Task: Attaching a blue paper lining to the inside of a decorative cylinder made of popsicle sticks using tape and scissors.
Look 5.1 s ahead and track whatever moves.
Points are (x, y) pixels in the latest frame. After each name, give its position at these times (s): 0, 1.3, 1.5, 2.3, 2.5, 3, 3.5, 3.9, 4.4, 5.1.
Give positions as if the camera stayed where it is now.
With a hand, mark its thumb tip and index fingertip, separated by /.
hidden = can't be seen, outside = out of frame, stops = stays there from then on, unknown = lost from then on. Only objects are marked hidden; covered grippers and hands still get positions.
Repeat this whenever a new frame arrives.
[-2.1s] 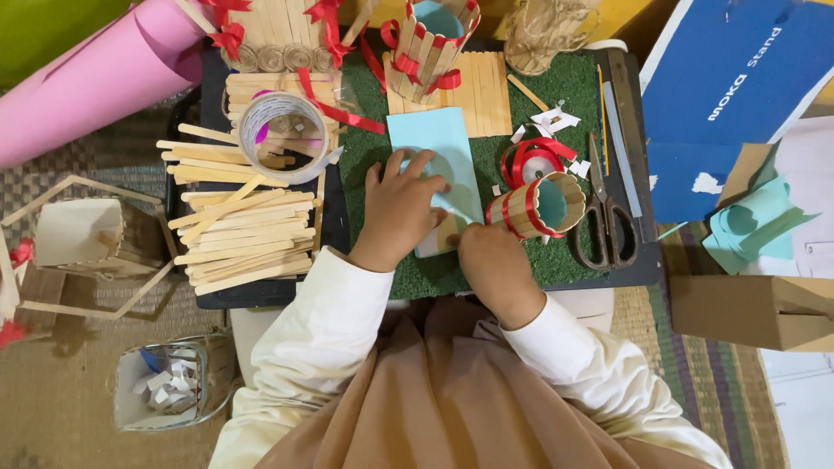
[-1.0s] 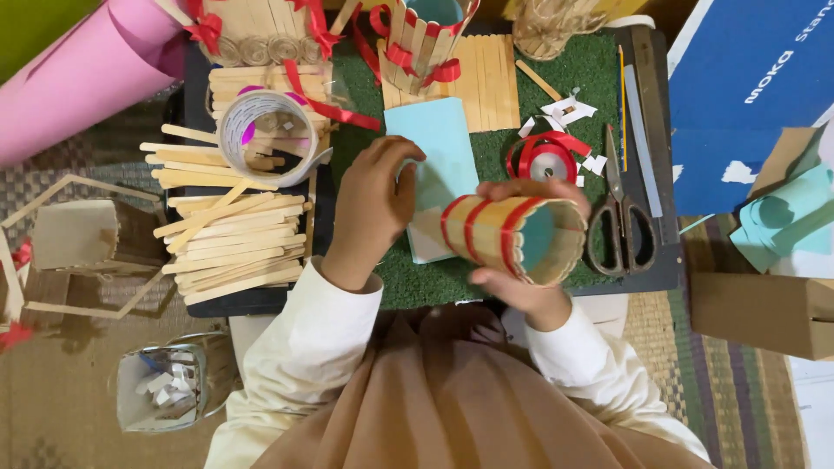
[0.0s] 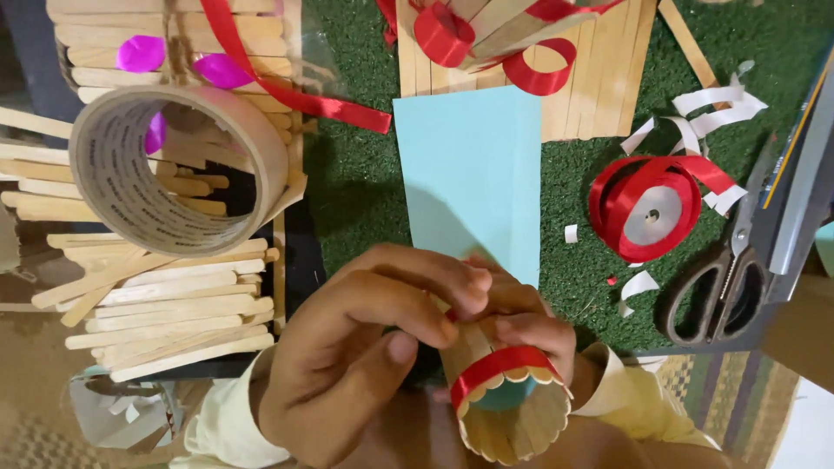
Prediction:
light blue paper sheet: (472, 189) (472, 189) (472, 189) (472, 189) (472, 189) (509, 230) (600, 190) (554, 107) (537, 117) (535, 118)
popsicle stick cylinder with red bands: (502, 384) (494, 371) (501, 375) (675, 273) (802, 272) outside outside (819, 179) stops
large white tape backing piece: hidden hidden hidden (463, 301) (463, 301) (501, 340) (667, 445) hidden hidden hidden
left hand: (407, 343)/(441, 336) (412, 338)/(436, 315) (465, 328)/(491, 309) (463, 264)/(402, 212) (451, 253)/(408, 214) (470, 277)/(458, 231) (560, 398)/(637, 369) (526, 318)/(574, 308) (524, 294)/(586, 299) (522, 295)/(588, 302)
right hand: (446, 392)/(502, 337) (456, 385)/(493, 322) (484, 359)/(483, 331) (595, 283)/(816, 251) (710, 259)/outside (789, 170)/outside (740, 199)/outside (583, 306)/(579, 301) (549, 269)/(552, 267) (556, 272)/(550, 270)

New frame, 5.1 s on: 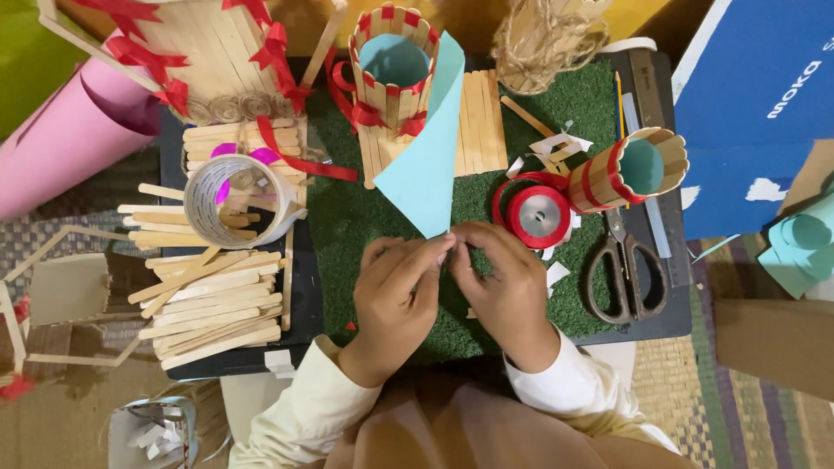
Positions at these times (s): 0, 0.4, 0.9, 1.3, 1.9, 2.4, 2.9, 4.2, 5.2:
light blue paper sheet: (430, 156) (426, 156) (420, 160) (398, 154) (427, 155) (441, 157) (434, 156) (408, 148) (413, 148)
left hand: (434, 249)/(456, 231) (435, 250)/(456, 232) (435, 252)/(454, 238) (431, 248)/(439, 224) (439, 253)/(455, 235) (437, 253)/(463, 236) (435, 255)/(461, 235) (411, 252)/(419, 232) (429, 256)/(430, 230)
right hand: (461, 241)/(451, 234) (461, 243)/(450, 236) (465, 244)/(451, 238) (456, 259)/(441, 241) (468, 249)/(457, 236) (470, 247)/(459, 241) (470, 250)/(459, 244) (545, 239)/(551, 236) (598, 252)/(595, 226)

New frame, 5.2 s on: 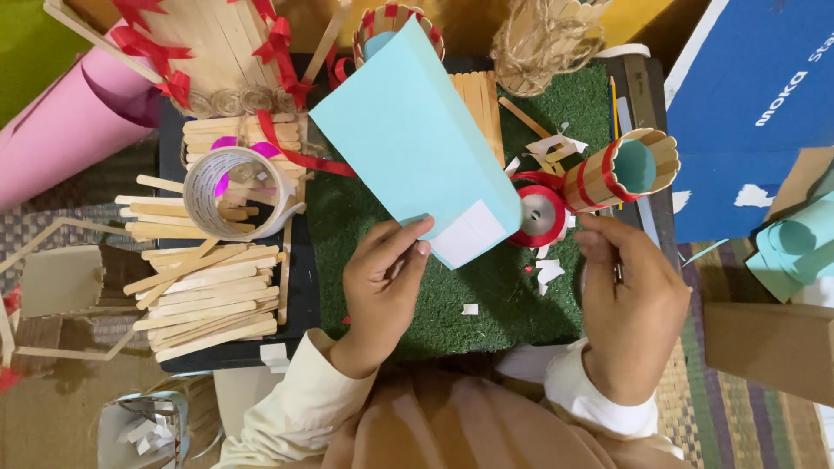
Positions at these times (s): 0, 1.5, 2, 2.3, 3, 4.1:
light blue paper sheet: (413, 143) (389, 167) (396, 163) (407, 152) (390, 170) (400, 200)
large white tape backing piece: (463, 237) hidden hidden (482, 232) (545, 265) hidden
small white tape backing piece: hidden hidden hidden hidden (463, 239) (479, 254)
left hand: (428, 248)/(429, 222) (447, 253)/(460, 233) (445, 256)/(458, 237) (435, 256)/(437, 223) (400, 248)/(402, 226) (437, 248)/(439, 240)
right hand: (593, 245)/(590, 219) (473, 250)/(462, 250) (467, 252)/(464, 254) (492, 244)/(494, 250) (579, 274)/(583, 266) (517, 226)/(508, 198)

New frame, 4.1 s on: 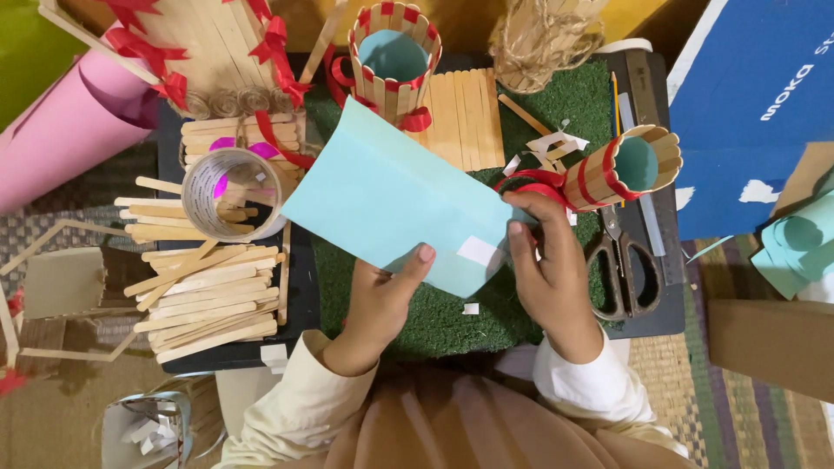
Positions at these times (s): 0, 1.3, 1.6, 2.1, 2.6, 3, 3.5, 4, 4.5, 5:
light blue paper sheet: (397, 198) (419, 247) (421, 244) (400, 235) (390, 235) (410, 244) (431, 251) (422, 250) (398, 238) (497, 308)
left hand: (435, 247)/(438, 238) (448, 265)/(448, 239) (450, 263)/(447, 240) (446, 266)/(441, 241) (440, 257)/(432, 224) (455, 271)/(441, 232) (464, 254)/(450, 286) (460, 256)/(451, 282) (444, 266)/(440, 235) (434, 361)/(468, 321)
right hand: (517, 223)/(508, 195) (480, 239)/(468, 237) (479, 239)/(469, 237) (488, 243)/(477, 243) (473, 241)/(462, 235) (483, 246)/(476, 239) (487, 248)/(478, 241) (486, 244)/(475, 237) (496, 238)/(481, 232) (590, 240)/(641, 191)

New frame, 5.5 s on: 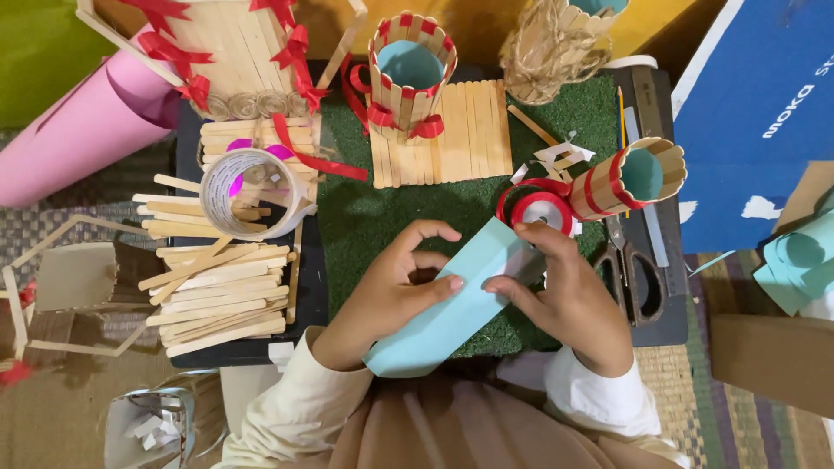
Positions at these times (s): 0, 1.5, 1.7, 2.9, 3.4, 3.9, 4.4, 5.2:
light blue paper sheet: (450, 302) (447, 292) (447, 293) (443, 292) (444, 292) (445, 289) (446, 290) (444, 269)
left hand: (459, 286)/(452, 237) (456, 268)/(457, 254) (459, 272)/(460, 261) (460, 278)/(461, 269) (455, 280)/(457, 266) (453, 274)/(450, 261) (452, 275)/(447, 260) (418, 266)/(423, 242)
right hand: (495, 285)/(527, 229) (480, 247)/(470, 245) (481, 252)/(473, 248) (482, 256)/(474, 258) (482, 260)/(475, 262) (480, 256)/(473, 256) (479, 254)/(474, 254) (644, 237)/(651, 235)

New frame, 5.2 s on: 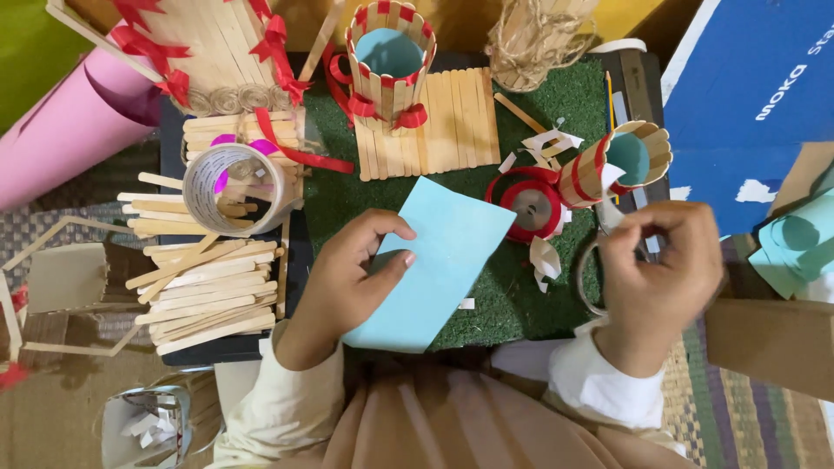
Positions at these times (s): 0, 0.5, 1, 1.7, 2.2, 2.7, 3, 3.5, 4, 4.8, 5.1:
light blue paper sheet: (433, 264) (406, 281) (400, 276) (367, 271) stops
popsicle stick cylinder with red bands: (614, 164) (614, 164) (656, 172) (463, 285) (450, 280) (486, 268) (451, 279) (443, 280) (448, 281) hidden hidden
small white tape backing piece: (610, 212) (634, 207) stops
left hand: (405, 262)/(410, 238) (390, 253)/(414, 229) (427, 306)/(410, 236) (424, 301)/(409, 245) (415, 303)/(404, 241) (417, 299)/(403, 240) (418, 299)/(410, 237) (417, 303)/(406, 242) (403, 303)/(389, 237) (483, 321)/(481, 215) (469, 301)/(468, 207)
right hand: (631, 229)/(638, 227) (667, 205)/outside (620, 184)/(720, 120) (437, 325)/(476, 239) (431, 321)/(456, 252) (487, 333)/(534, 250) (434, 342)/(463, 257) (422, 334)/(447, 259) (425, 319)/(454, 250) (379, 299)/(373, 216) (374, 280)/(371, 219)

